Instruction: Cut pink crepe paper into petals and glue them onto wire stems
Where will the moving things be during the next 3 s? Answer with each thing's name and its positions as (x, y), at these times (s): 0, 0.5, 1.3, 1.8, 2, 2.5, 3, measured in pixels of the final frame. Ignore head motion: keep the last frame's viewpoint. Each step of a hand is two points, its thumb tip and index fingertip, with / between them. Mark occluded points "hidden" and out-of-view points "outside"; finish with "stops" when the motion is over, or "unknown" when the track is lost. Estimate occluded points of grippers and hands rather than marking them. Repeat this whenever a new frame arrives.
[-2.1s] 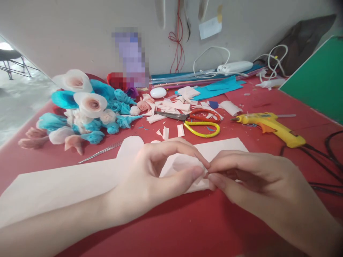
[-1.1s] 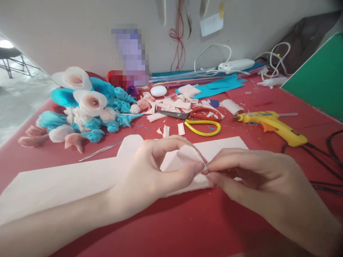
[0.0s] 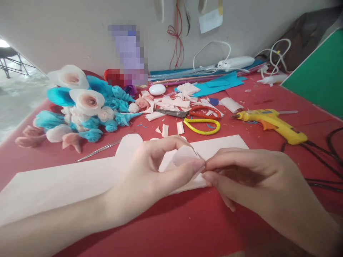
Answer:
left hand: (200, 160)/(198, 171) (204, 163)/(202, 170) (201, 161)/(203, 173) (203, 161)/(206, 174) (203, 162)/(207, 176) (201, 160)/(204, 174) (199, 159)/(204, 174)
right hand: (203, 176)/(203, 180) (202, 173)/(208, 192) (204, 176)/(206, 187) (203, 172)/(202, 181) (202, 173)/(199, 178) (204, 172)/(207, 185) (203, 172)/(205, 184)

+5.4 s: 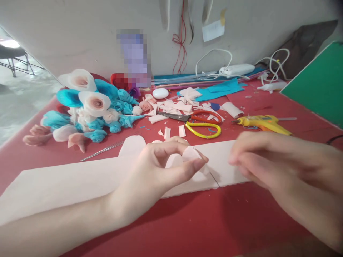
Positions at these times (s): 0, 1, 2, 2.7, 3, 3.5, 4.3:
left hand: (201, 158)/(201, 173) (204, 163)/(205, 175) (201, 160)/(202, 174) (206, 165)/(203, 174) (204, 165)/(203, 175) (201, 164)/(202, 176) (205, 164)/(202, 174)
right hand: (224, 161)/(220, 169) (201, 171)/(206, 191) (204, 169)/(203, 186) (203, 175)/(204, 190) (202, 175)/(202, 187) (201, 171)/(200, 183) (201, 173)/(202, 181)

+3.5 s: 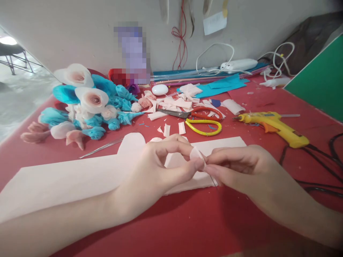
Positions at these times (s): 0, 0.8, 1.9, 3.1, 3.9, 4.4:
pink paper petal on wire stem: (199, 156) (200, 156) (203, 154) (209, 163) (203, 171) (202, 172)
left hand: (201, 161)/(202, 174) (205, 161)/(202, 171) (196, 154)/(209, 165) (208, 168)/(203, 181) (200, 175)/(194, 185) (203, 179)/(194, 186)
right hand: (200, 169)/(199, 181) (201, 171)/(202, 179) (200, 165)/(203, 174) (208, 171)/(208, 169) (201, 173)/(198, 175) (199, 175)/(202, 177)

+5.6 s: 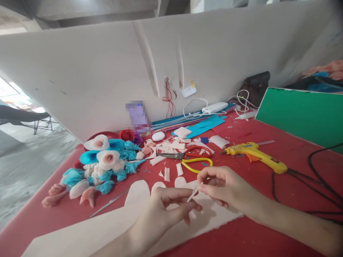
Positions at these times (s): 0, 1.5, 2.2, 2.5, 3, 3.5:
pink paper petal on wire stem: (194, 193) (194, 189) (195, 187) (195, 189) (197, 196) (200, 196)
left hand: (196, 201)/(203, 204) (190, 198)/(195, 192) (189, 197)/(194, 190) (189, 199)/(195, 190) (192, 205)/(201, 199) (191, 206)/(201, 201)
right hand: (197, 187)/(200, 188) (198, 185)/(201, 187) (194, 189)/(195, 185) (195, 190)/(197, 188) (194, 196)/(201, 195) (200, 171)/(206, 184)

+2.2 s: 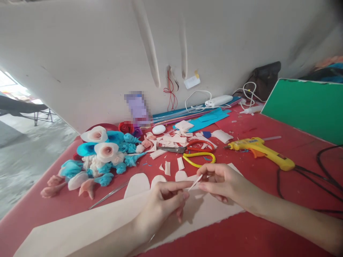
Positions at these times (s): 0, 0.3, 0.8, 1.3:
pink paper petal on wire stem: (196, 182) (197, 184) (198, 192) (202, 191)
left hand: (190, 192)/(196, 185) (190, 194)/(196, 184) (193, 200)/(202, 194) (192, 201)/(202, 196)
right hand: (195, 184)/(197, 180) (197, 185)/(199, 183) (196, 191)/(203, 190) (203, 166)/(208, 179)

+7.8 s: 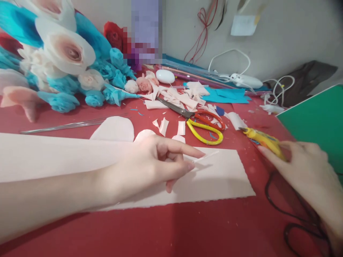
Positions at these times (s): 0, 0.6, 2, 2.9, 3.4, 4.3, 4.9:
pink paper petal on wire stem: (208, 156) (212, 171) (211, 182) (207, 195) (206, 197) (206, 189) (208, 183)
left hand: (191, 165)/(203, 162) (189, 176)/(210, 176) (193, 189)/(207, 195) (195, 197)/(213, 205) (193, 200)/(209, 209) (197, 194)/(207, 202) (196, 189)/(207, 197)

